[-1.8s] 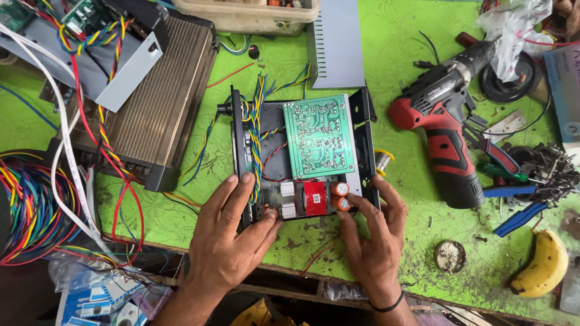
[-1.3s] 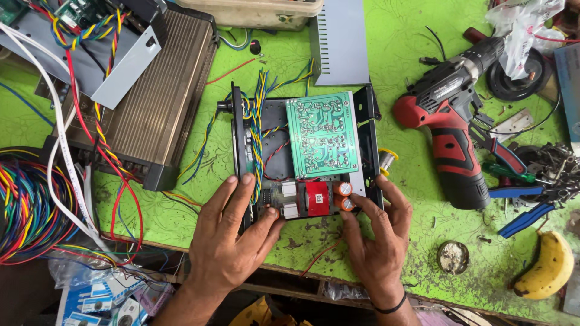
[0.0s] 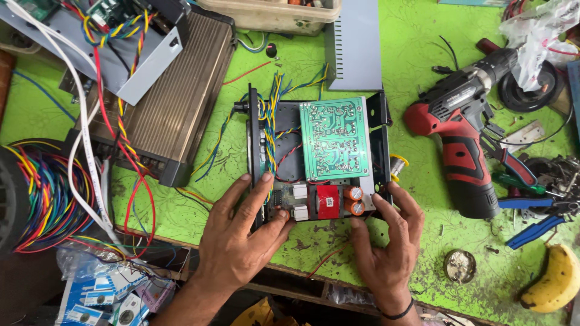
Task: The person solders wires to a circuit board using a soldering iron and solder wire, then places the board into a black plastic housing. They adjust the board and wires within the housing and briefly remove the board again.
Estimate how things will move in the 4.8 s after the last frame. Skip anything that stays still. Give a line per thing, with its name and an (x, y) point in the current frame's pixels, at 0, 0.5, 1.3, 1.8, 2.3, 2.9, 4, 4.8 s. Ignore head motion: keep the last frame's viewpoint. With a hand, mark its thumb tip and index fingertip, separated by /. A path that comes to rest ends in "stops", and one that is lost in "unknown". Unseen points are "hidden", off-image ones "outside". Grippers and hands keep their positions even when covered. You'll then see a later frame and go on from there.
black housing with green board and wires: (318, 156) (319, 156) (314, 156) (318, 173) (317, 178) (324, 192) (326, 205) (326, 205)
small circuit board with red transformer: (319, 201) (319, 200) (314, 175) (314, 175) (341, 188) (297, 177) (329, 226) (356, 228)
left hand: (287, 228)/(282, 212) (289, 226)/(283, 210) (257, 194)/(242, 168) (281, 228)/(263, 210) (339, 230)/(334, 204) (320, 180)/(319, 171) (299, 218)/(326, 207) (238, 281)/(243, 255)
right hand: (355, 219)/(374, 197) (356, 216)/(373, 193) (373, 190)/(384, 172) (388, 189)/(394, 172) (384, 200)/(394, 186) (374, 204)/(392, 187) (331, 272)/(358, 239) (351, 261)/(388, 230)

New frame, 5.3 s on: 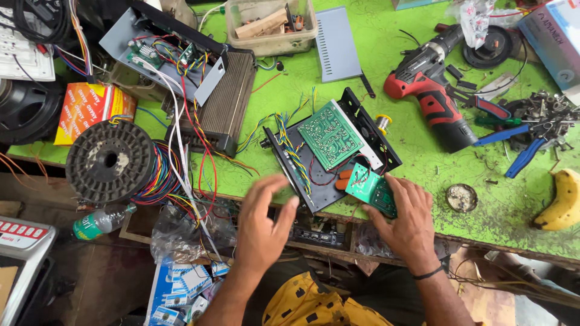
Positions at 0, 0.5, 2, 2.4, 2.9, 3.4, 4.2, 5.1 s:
black housing with green board and wires: (330, 151) (323, 146) (319, 136) (324, 124) (329, 125) stops
small circuit board with red transformer: (373, 190) (365, 190) (344, 184) (343, 166) (332, 174) (332, 176) (332, 179) (329, 166)
left hand: (296, 200)/(286, 181) (301, 176)/(286, 163) (292, 150)/(260, 119) (303, 128)/(267, 96) (342, 216)/(312, 177) (328, 211)/(301, 178) (336, 210)/(297, 178) (318, 182)/(313, 176)
right hand: (366, 207)/(388, 174) (388, 188)/(364, 191) (355, 189)/(349, 175) (348, 206)/(354, 160) (353, 214)/(345, 186) (377, 180)/(375, 173) (379, 180)/(378, 177) (374, 179)/(374, 175)

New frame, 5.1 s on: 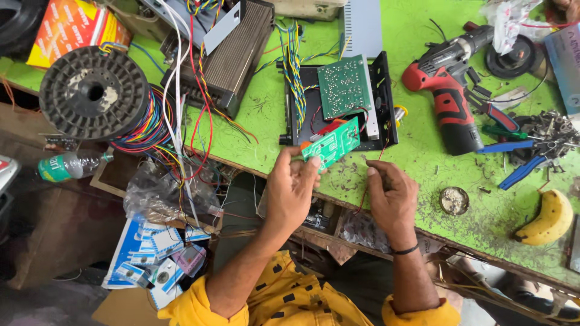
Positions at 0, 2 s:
small circuit board with red transformer: (330, 147) (328, 164)
left hand: (316, 160)/(312, 154) (279, 142)/(276, 136)
right hand: (371, 169)/(371, 164) outside

